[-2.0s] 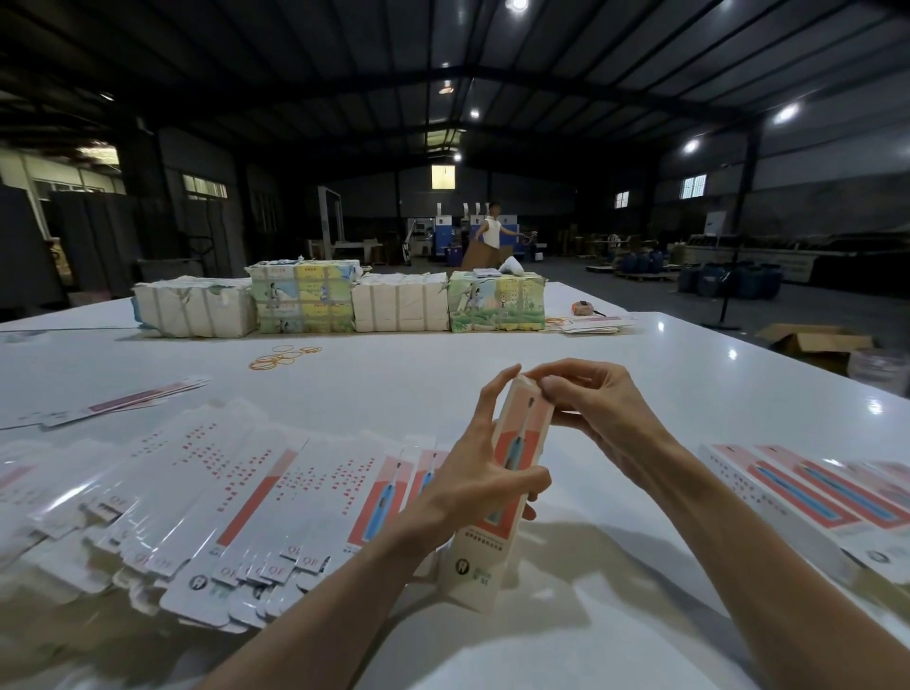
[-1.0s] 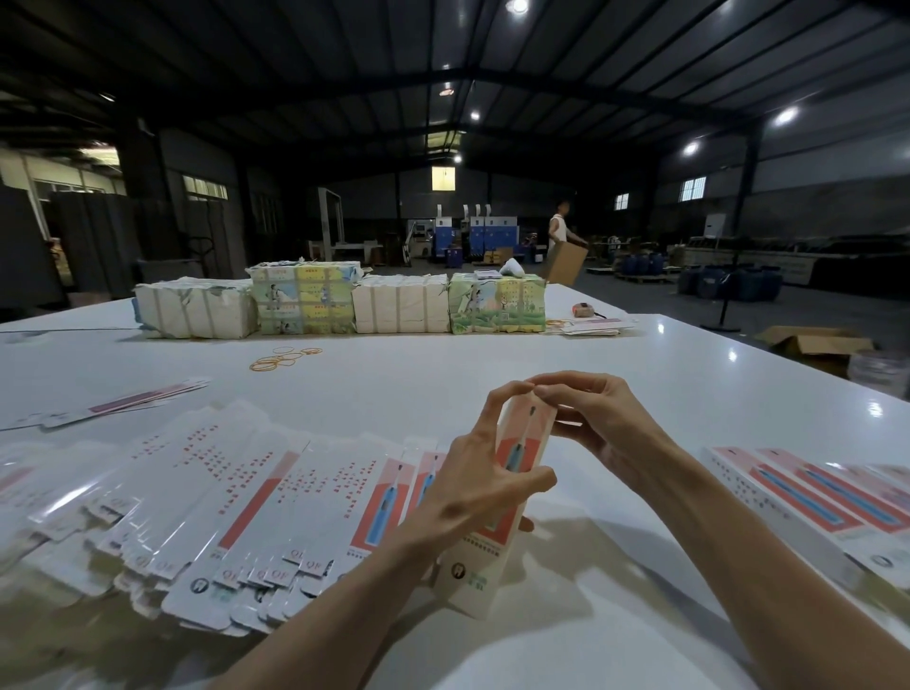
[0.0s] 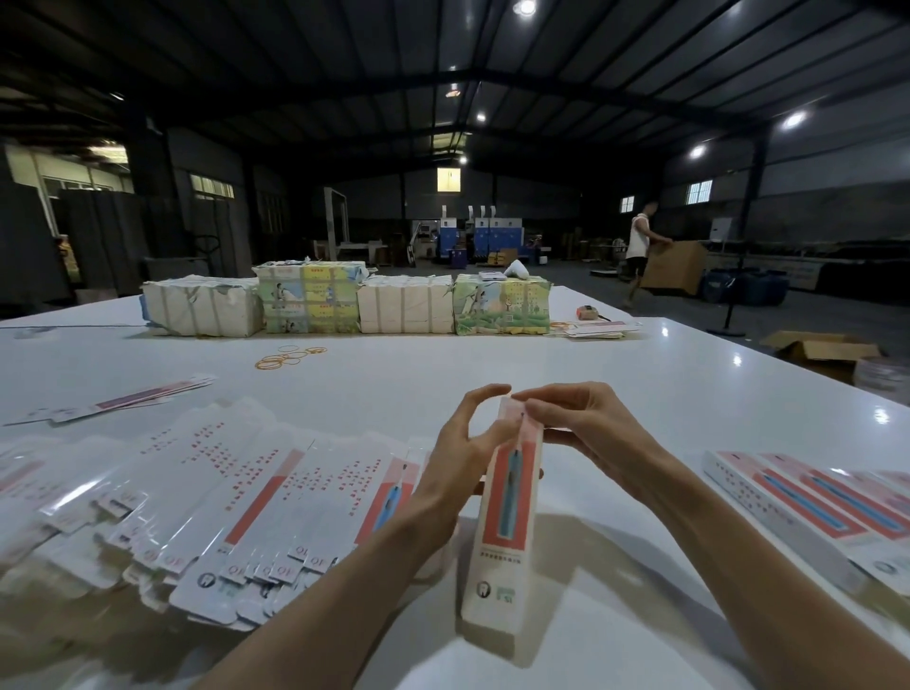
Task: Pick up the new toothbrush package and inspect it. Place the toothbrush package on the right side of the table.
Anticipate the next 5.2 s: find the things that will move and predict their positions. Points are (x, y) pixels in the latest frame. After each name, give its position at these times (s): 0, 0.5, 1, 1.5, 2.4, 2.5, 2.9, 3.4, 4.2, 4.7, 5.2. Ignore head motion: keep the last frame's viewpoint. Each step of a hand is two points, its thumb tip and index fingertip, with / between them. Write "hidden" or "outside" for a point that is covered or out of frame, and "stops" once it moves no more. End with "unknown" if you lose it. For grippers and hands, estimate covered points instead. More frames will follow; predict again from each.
white and red toothbrush box: (508, 509) (521, 511) (520, 510) (531, 491) (783, 504) (780, 507) (794, 510) stops
white and red toothbrush box: hidden hidden hidden hidden hidden hidden hidden (377, 518) (458, 457) (510, 486) (512, 491)
left hand: (520, 411)/(508, 387) (502, 402)/(503, 394) (501, 404)/(499, 397) (506, 419)/(488, 412) (527, 467)/(545, 460) (528, 471)/(547, 465) (510, 448)/(529, 444) (395, 483)/(359, 452) (464, 426)/(470, 433) (498, 405)/(531, 446) (505, 413)/(550, 460)
right hand: (529, 402)/(515, 401) (528, 393)/(516, 403) (526, 394)/(515, 406) (507, 411)/(512, 396) (759, 503)/(761, 475) (754, 493)/(754, 456) (551, 430)/(553, 435) (551, 443)/(542, 446) (547, 411)/(536, 399) (524, 405)/(522, 394) (539, 385)/(537, 397)

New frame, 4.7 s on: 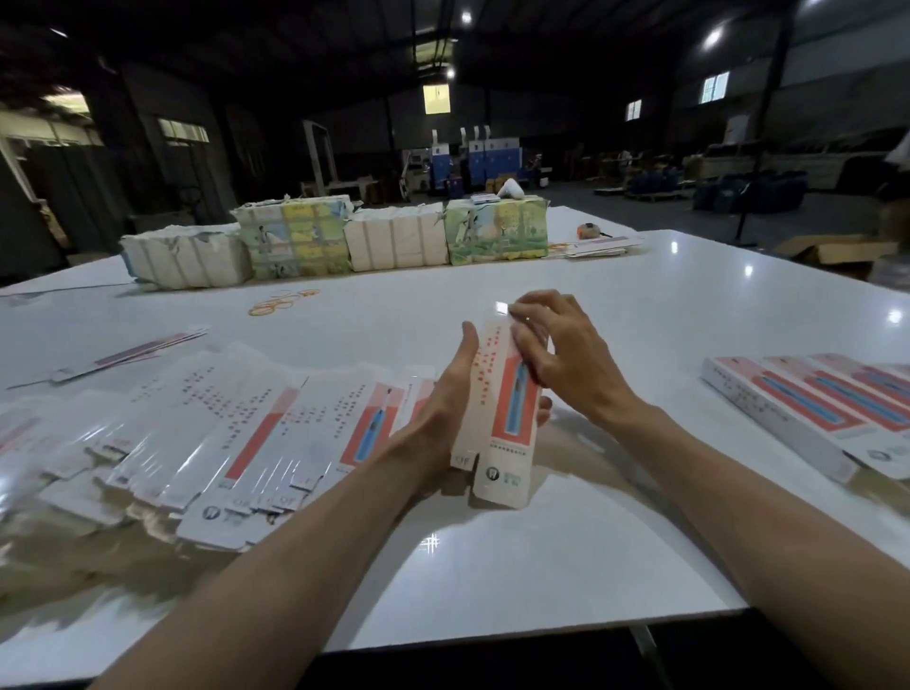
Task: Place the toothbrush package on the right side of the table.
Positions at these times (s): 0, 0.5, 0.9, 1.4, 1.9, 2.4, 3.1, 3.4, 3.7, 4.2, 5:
white and red toothbrush box: (505, 405) (506, 411) (499, 394) (494, 389) (494, 392) (492, 414) (496, 422) (499, 423) (502, 427) (490, 422) (507, 412)
left hand: (486, 325)/(525, 366) (495, 334)/(544, 378) (502, 329)/(527, 378) (463, 324)/(464, 318) (541, 377)/(475, 293) (537, 384)/(486, 318) (543, 396)/(501, 322) (543, 402)/(501, 326) (547, 407)/(505, 315) (530, 393)/(491, 319) (500, 337)/(477, 322)
right hand: (515, 324)/(514, 313) (530, 302)/(528, 315) (529, 295)/(521, 299) (506, 317)/(518, 285) (500, 318)/(502, 279) (522, 302)/(508, 297) (534, 304)/(517, 311) (526, 322)/(517, 322) (533, 321)/(522, 321) (525, 319)/(510, 314) (508, 332)/(515, 315)

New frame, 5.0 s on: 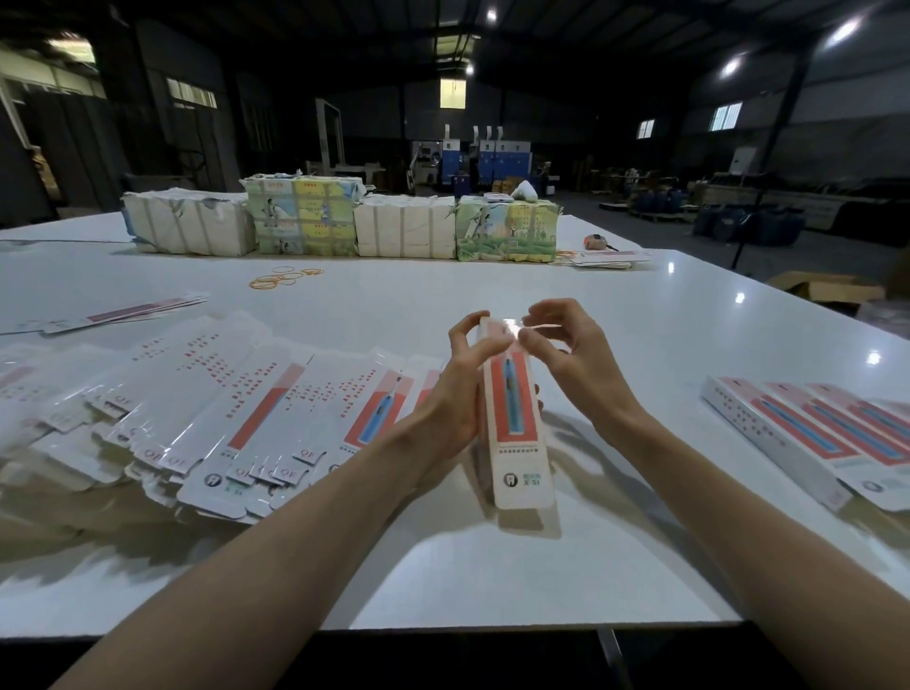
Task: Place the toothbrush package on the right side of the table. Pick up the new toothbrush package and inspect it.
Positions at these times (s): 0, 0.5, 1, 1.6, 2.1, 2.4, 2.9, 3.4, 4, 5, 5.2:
white and red toothbrush box: (513, 410) (530, 346) (777, 438) (796, 442) stops
white and red toothbrush box: (370, 418) (370, 418) (370, 418) (359, 420) (350, 421) (369, 399) (534, 398) (510, 407) (511, 412) (497, 389) (526, 394)
left hand: (515, 334)/(490, 317) (493, 318)/(470, 309) (530, 393)/(550, 387) (459, 372)/(452, 372) (392, 423)/(334, 375) (407, 361)/(386, 349) (556, 384)/(546, 366) (518, 354)/(519, 361) (491, 329)/(532, 368) (490, 309)/(532, 347) (493, 319)/(504, 331)
right hand: (521, 331)/(530, 315) (524, 374)/(529, 338) (751, 438)/(759, 407) (551, 367)/(551, 375) (551, 379)/(544, 384) (551, 370)/(538, 372) (555, 326)/(558, 303) (529, 351)/(524, 344) (527, 333)/(521, 326) (521, 327)/(524, 303) (535, 318)/(545, 289)

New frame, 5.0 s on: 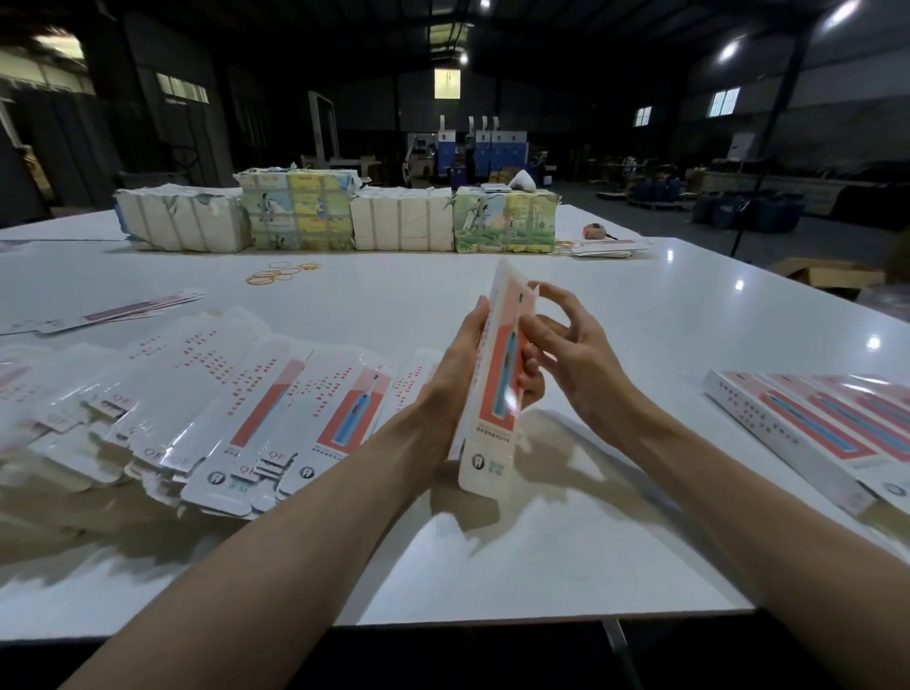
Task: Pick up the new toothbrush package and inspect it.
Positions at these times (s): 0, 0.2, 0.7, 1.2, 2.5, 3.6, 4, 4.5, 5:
white and red toothbrush box: (499, 381) (528, 386) (516, 390) (516, 406) (512, 420) (518, 399) (518, 388) (702, 401) (813, 428)
left hand: (491, 300)/(534, 338) (493, 311)/(505, 323) (561, 363)/(505, 278) (562, 379)/(517, 299) (559, 399)/(529, 312) (554, 365)/(502, 294) (492, 305)/(477, 301) (537, 376)/(561, 372) (537, 385)/(561, 385)
right hand: (523, 318)/(525, 293) (536, 308)/(546, 279) (527, 311)/(532, 278) (564, 296)/(550, 291) (562, 320)/(544, 316) (544, 313)/(546, 294) (488, 364)/(504, 330) (674, 395)/(686, 375) (730, 391)/(738, 368)

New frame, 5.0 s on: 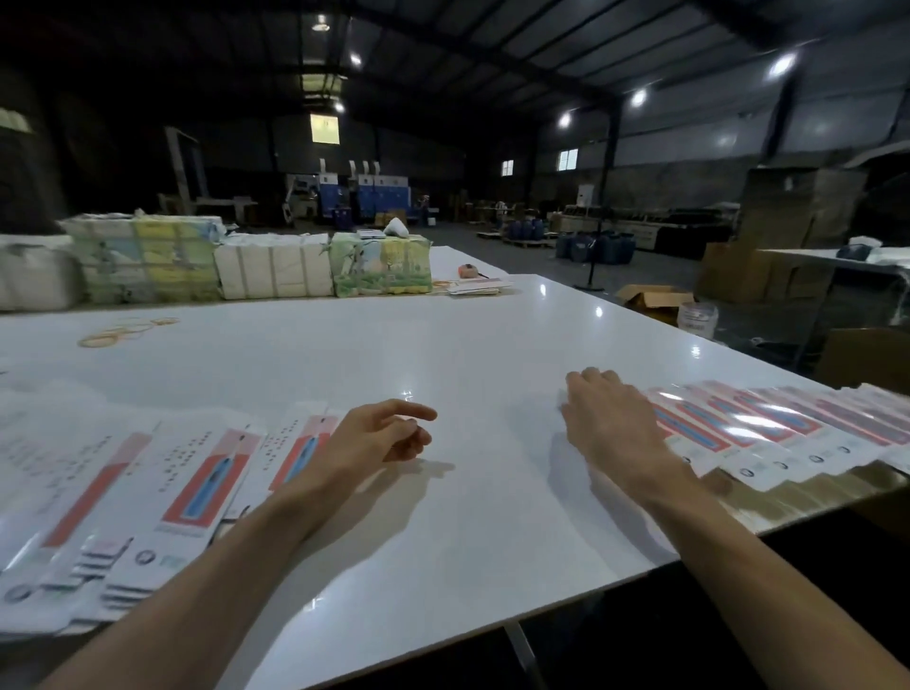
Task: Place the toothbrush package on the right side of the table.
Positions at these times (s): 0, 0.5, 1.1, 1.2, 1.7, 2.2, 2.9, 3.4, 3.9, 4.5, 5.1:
white and red toothbrush box: (200, 489) (200, 489) (195, 499) (190, 496) (303, 407) (388, 438) (387, 445) (360, 428) (382, 427) (378, 442) (386, 452)
left hand: (407, 425)/(429, 422) (392, 417)/(412, 412) (234, 503)/(180, 461) (229, 503)/(172, 458) (315, 369)/(317, 384) (356, 367)/(402, 405) (368, 368)/(420, 409) (355, 358)/(388, 399) (355, 350)/(352, 327) (417, 409)/(361, 342) (428, 425)/(392, 356)
right hand: (567, 407)/(571, 388) (417, 399)/(419, 394) (432, 392)/(421, 393) (433, 393)/(422, 397) (429, 390)/(417, 390) (401, 358)/(400, 336) (406, 352)/(400, 367) (379, 364)/(385, 339) (387, 356)/(392, 324) (377, 369)/(381, 349) (423, 352)/(408, 347)

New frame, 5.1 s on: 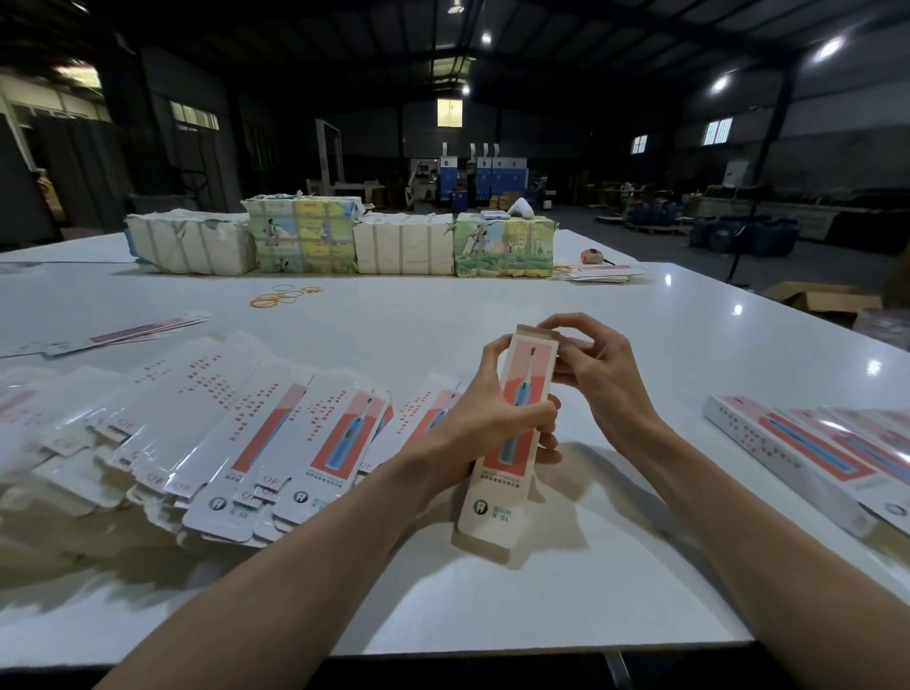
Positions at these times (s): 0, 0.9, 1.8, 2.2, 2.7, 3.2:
white and red toothbrush box: (510, 435) (513, 445) (505, 434) (505, 435) (507, 402) (687, 418)
left hand: (558, 415)/(524, 338) (561, 431)/(536, 333) (551, 418)/(516, 332) (548, 413)/(511, 332) (486, 338)/(457, 329) (531, 404)/(549, 397)
right hand: (556, 337)/(542, 330) (560, 346)/(548, 348) (547, 338)/(536, 332) (539, 345)/(530, 343) (478, 401)/(488, 362) (664, 432)/(674, 394)

